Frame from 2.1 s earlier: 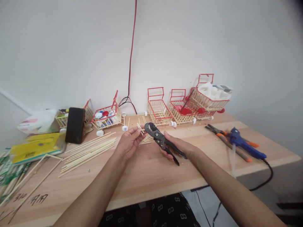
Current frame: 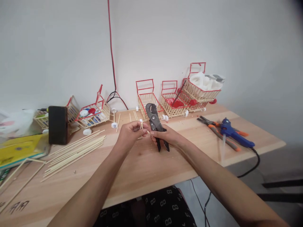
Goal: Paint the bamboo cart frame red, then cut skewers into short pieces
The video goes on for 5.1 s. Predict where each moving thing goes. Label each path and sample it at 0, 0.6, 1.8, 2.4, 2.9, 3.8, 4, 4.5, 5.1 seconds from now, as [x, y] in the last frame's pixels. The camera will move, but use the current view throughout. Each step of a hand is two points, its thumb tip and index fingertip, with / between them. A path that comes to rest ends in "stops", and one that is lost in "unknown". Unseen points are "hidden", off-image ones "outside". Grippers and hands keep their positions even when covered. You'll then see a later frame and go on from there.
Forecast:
dark grey cutting pliers: [156, 124] [159, 121] [158, 120] [177, 113] [175, 114] [177, 115] [181, 112] [175, 116] [169, 119]
short bamboo stick: [142, 126] [150, 127] [147, 127] [168, 116] [165, 119] hidden hidden hidden hidden
short bamboo stick: [141, 128] [141, 127] [145, 128] [131, 130] [132, 132] hidden hidden hidden hidden
left hand: [150, 130]/[148, 128] [149, 128]/[148, 126] [153, 128]/[150, 130] [132, 132]/[133, 135] [132, 129]/[132, 132] [144, 122]/[139, 126] [154, 132]/[152, 135] [157, 130]/[158, 135] [165, 127]/[164, 123]
right hand: [150, 133]/[153, 136] [151, 129]/[153, 130] [150, 129]/[151, 130] [168, 119]/[169, 120] [166, 121]/[166, 122] [176, 119]/[167, 123] [180, 115]/[171, 120] [173, 120]/[166, 124] [162, 126]/[159, 126]

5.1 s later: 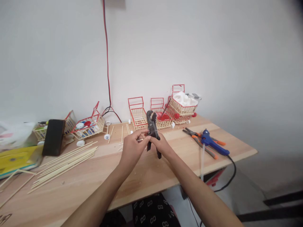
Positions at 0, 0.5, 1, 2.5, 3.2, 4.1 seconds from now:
dark grey cutting pliers: [153, 131] [148, 130] [145, 133] hidden [152, 121] [133, 133]
left hand: [148, 137]/[148, 133] [152, 133]/[151, 137] [70, 111]/[54, 121] outside [53, 173]/[55, 174] [124, 152]/[127, 152]
right hand: [147, 137]/[145, 136] [145, 141]/[144, 139] [142, 143]/[142, 143] unknown

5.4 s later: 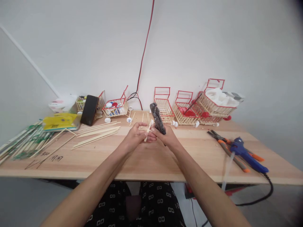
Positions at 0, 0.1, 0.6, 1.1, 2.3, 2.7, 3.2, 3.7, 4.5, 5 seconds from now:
dark grey cutting pliers: [158, 119] [157, 120] [154, 123] [146, 129] [146, 132] [155, 123] [163, 120] [160, 120] [171, 147] [171, 151]
short bamboo stick: [150, 128] [150, 129] [150, 136] hidden hidden [148, 137] [151, 135] [150, 136] [148, 137] [156, 144]
medium-length bamboo stick: [149, 131] [149, 132] [150, 127] hidden hidden [150, 134] [154, 129] [153, 130] [151, 131] [160, 138]
left hand: [152, 133]/[147, 127] [153, 133]/[147, 126] [154, 135]/[150, 129] [149, 137]/[150, 135] [148, 137]/[147, 137] [145, 136]/[148, 135] [151, 140]/[149, 137] [151, 134]/[151, 135] [151, 141]/[151, 148] [159, 147]/[158, 153]
right hand: [151, 129]/[153, 130] [151, 130]/[152, 130] [152, 132]/[153, 132] [150, 136]/[150, 134] [152, 138]/[148, 135] [151, 132]/[153, 133] [154, 128]/[156, 133] [152, 129]/[156, 133] [173, 153]/[171, 161] [171, 156]/[173, 167]

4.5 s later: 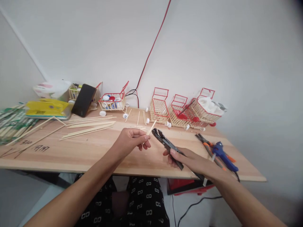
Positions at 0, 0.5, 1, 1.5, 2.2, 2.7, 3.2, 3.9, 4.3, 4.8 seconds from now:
dark grey cutting pliers: [167, 144] [167, 148] [168, 149] [166, 149] [156, 154] [159, 141] [168, 126] [169, 125] [169, 124] [172, 124]
short bamboo stick: [148, 133] [155, 140] [156, 141] [155, 143] [144, 151] [132, 140] [141, 135] [152, 130] [156, 134] [160, 135]
medium-length bamboo stick: [151, 128] [159, 135] [159, 136] [158, 138] [148, 145] hidden hidden hidden hidden hidden
left hand: [151, 137]/[150, 144] [157, 144]/[156, 149] [158, 145]/[158, 150] [157, 146]/[157, 152] [147, 153]/[145, 157] [134, 143]/[132, 147] [139, 130]/[140, 132] [155, 133]/[150, 133] [156, 139]/[153, 138] [154, 136]/[153, 138]
right hand: [170, 150]/[165, 157] [168, 152]/[167, 163] [170, 152]/[171, 164] [167, 155]/[178, 166] [154, 157]/[167, 167] [162, 145]/[171, 158] [170, 127]/[161, 136] [166, 127]/[160, 135] [162, 129]/[158, 131] [166, 127]/[162, 129]

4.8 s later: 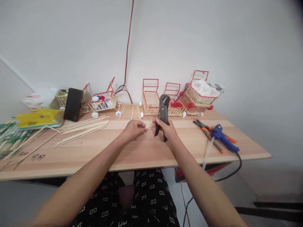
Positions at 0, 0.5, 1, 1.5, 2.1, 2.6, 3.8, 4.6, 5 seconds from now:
dark grey cutting pliers: [163, 114] [179, 111] [185, 114] [181, 113] [179, 113] [179, 113] [134, 111] [131, 123] [133, 125]
short bamboo stick: [151, 127] hidden hidden hidden hidden hidden [131, 128] hidden hidden
long bamboo skewer: hidden hidden hidden hidden [84, 135] [80, 114] [128, 116] hidden hidden
left hand: [147, 130]/[147, 131] [137, 121]/[137, 124] [134, 122]/[133, 126] [86, 133]/[84, 135] [70, 141]/[64, 146] [85, 135]/[85, 135] [135, 128]/[133, 131] [133, 128]/[133, 130] [136, 130]/[133, 131]
right hand: [156, 119]/[154, 121] [169, 113]/[167, 116] [179, 112]/[175, 115] [173, 113]/[170, 116] [171, 115]/[169, 116] [171, 115]/[168, 116] [129, 122]/[132, 122] [136, 129]/[134, 126] [137, 131]/[134, 129]

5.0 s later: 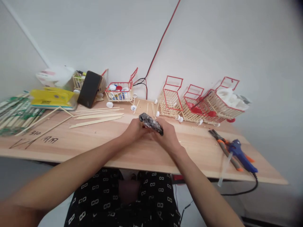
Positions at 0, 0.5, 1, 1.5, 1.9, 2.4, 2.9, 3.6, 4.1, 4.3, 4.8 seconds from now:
dark grey cutting pliers: [151, 124] [152, 123] [154, 124] [154, 123] [167, 115] [172, 117] [176, 121] [184, 144] [184, 147] [183, 148] [183, 150]
short bamboo stick: hidden hidden hidden hidden [155, 131] [157, 131] [156, 127] [169, 134] [171, 139] [170, 141] [170, 143]
long bamboo skewer: hidden hidden hidden hidden [163, 120] [172, 113] [169, 112] [187, 118] [187, 123] [186, 124] [185, 126]
left hand: [152, 129]/[149, 129] [153, 131]/[151, 129] [153, 128]/[153, 128] [153, 129]/[154, 129] [156, 129]/[157, 133] [160, 132]/[159, 136] [159, 131]/[156, 137] [171, 139]/[169, 143] [173, 145]/[169, 153] [171, 147]/[168, 154] [170, 149]/[169, 155]
right hand: [155, 130]/[152, 127] [153, 130]/[153, 127] [155, 129]/[154, 127] [154, 129]/[155, 128] [158, 126]/[160, 129] [160, 124]/[163, 130] [167, 125]/[168, 130] [184, 147]/[180, 158] [185, 153]/[186, 166] [184, 154]/[188, 167] [183, 156]/[186, 167]

